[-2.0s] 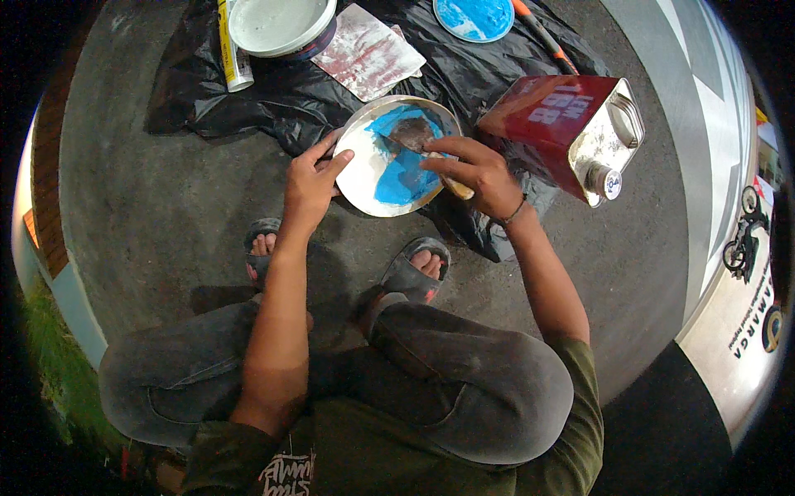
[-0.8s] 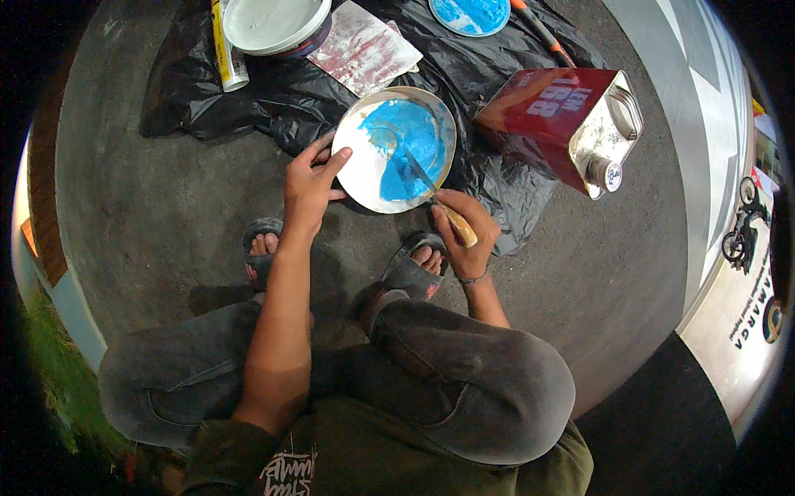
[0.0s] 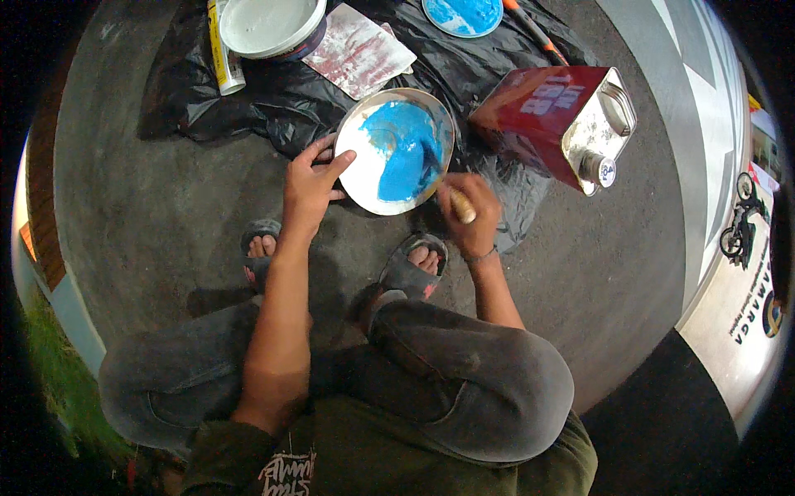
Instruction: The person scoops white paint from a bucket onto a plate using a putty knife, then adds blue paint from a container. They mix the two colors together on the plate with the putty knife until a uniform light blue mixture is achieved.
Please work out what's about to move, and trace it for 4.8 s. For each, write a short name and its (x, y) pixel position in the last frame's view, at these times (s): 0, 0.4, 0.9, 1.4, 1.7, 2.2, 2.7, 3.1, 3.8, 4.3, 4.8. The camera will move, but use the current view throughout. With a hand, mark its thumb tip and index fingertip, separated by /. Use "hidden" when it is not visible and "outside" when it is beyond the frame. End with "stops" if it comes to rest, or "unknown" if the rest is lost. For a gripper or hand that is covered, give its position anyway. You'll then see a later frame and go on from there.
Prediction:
putty knife with wooden handle: (445, 182) (470, 190) (457, 183) (460, 186) (447, 187) (446, 195) (456, 189) (437, 192) (450, 184) (459, 179) (444, 193)
right hand: (443, 189)/(448, 181) (467, 194)/(472, 187) (452, 194)/(459, 184) (452, 185)/(455, 180) (447, 183)/(451, 182) (444, 184)/(449, 184) (444, 185)/(446, 185) (431, 188)/(436, 188) (444, 181)/(449, 176) (449, 180)/(451, 180) (442, 191)/(446, 187)

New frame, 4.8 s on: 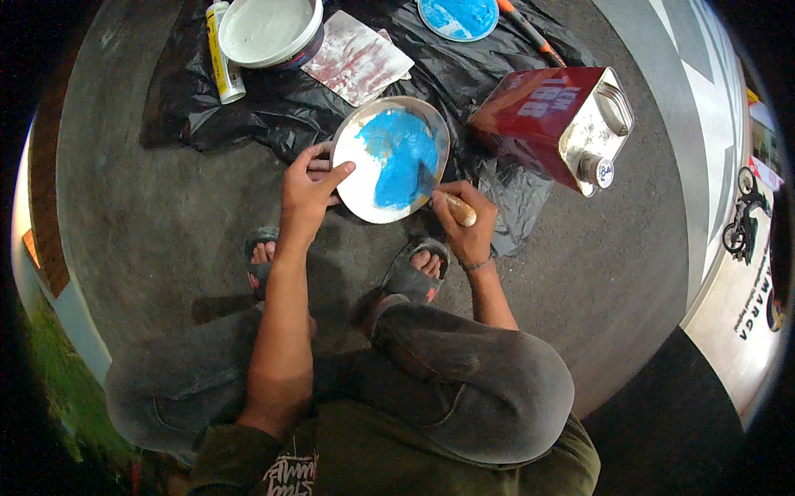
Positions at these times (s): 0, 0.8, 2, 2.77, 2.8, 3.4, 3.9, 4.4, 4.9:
round paint-covered mixing plate: (390, 160) (366, 153) hidden (347, 145) (347, 144) (346, 147) (348, 144) (350, 154) (347, 151)
putty knife with wooden handle: (443, 197) (423, 217) (461, 223) (480, 201) (486, 200) (425, 211) (496, 215) (462, 198) (491, 200)
left hand: (352, 164)/(336, 148) (291, 141)/(309, 138) unknown
right hand: (441, 195)/(445, 192) (426, 247)/(422, 222) (458, 247)/(458, 233) (498, 210)/(493, 201) (498, 212)/(495, 203) (425, 245)/(418, 228) (489, 234)/(498, 219) (492, 195)/(479, 190) (513, 195)/(503, 192)

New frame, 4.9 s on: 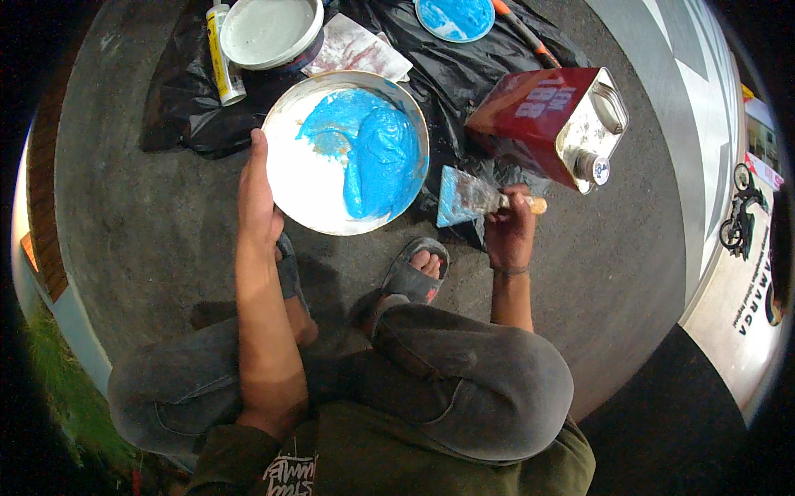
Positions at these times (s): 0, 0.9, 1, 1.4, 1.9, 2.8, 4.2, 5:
round paint-covered mixing plate: (345, 153) (354, 140) (353, 140) (348, 138) (353, 141) (364, 149) (376, 160) (371, 160)
putty knife with wooden handle: (489, 201) (423, 214) (431, 213) (476, 209) (484, 217) (442, 210) (446, 196) (476, 189)
right hand: (512, 195)/(501, 193) (418, 251)/(411, 238) (420, 250)/(416, 237) (446, 235)/(453, 223) (453, 240)/(462, 232) (442, 216)/(449, 206) (448, 206)/(460, 192) (477, 196)/(486, 185)

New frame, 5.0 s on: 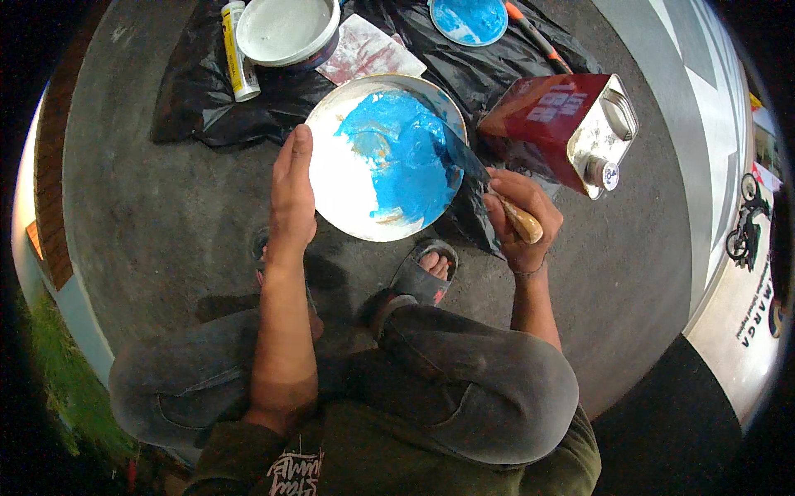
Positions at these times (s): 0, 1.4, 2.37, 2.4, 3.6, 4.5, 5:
round paint-covered mixing plate: (386, 157) (346, 141) (341, 130) (342, 130) (329, 126) (326, 127) (72, 152)
putty knife with wooden handle: (489, 188) (447, 259) (492, 198) (488, 197) (493, 192) (429, 206) (463, 173)
left hand: (298, 126)/(326, 122) (255, 128)/(283, 131) (244, 135)/(272, 130) (245, 134)/(272, 130) (234, 127)/(260, 122) (219, 135)/(247, 124) unknown
right hand: (490, 196)/(500, 185) (458, 290)/(454, 272) (486, 214)/(492, 199) (471, 221)/(479, 203) (494, 214)/(497, 200) (418, 248)/(416, 236) (483, 183)/(472, 170)

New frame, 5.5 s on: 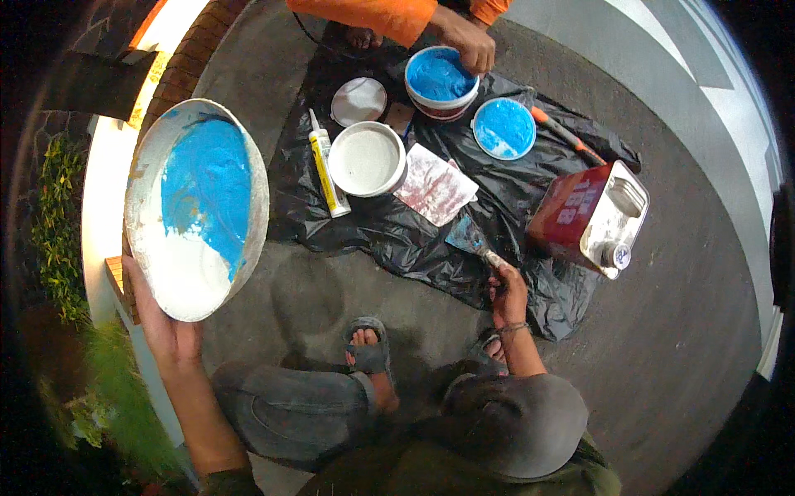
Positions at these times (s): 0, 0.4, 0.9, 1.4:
round paint-covered mixing plate: (196, 210) (215, 206) (213, 196) (187, 194)
left hand: (125, 260)/(152, 233) (139, 250)/(169, 227) (140, 244)/(170, 224) (121, 263)/(147, 240)
right hand: (502, 266)/(499, 262) (489, 285)/(488, 274) (482, 289)/(479, 284) (441, 222)/(442, 214)

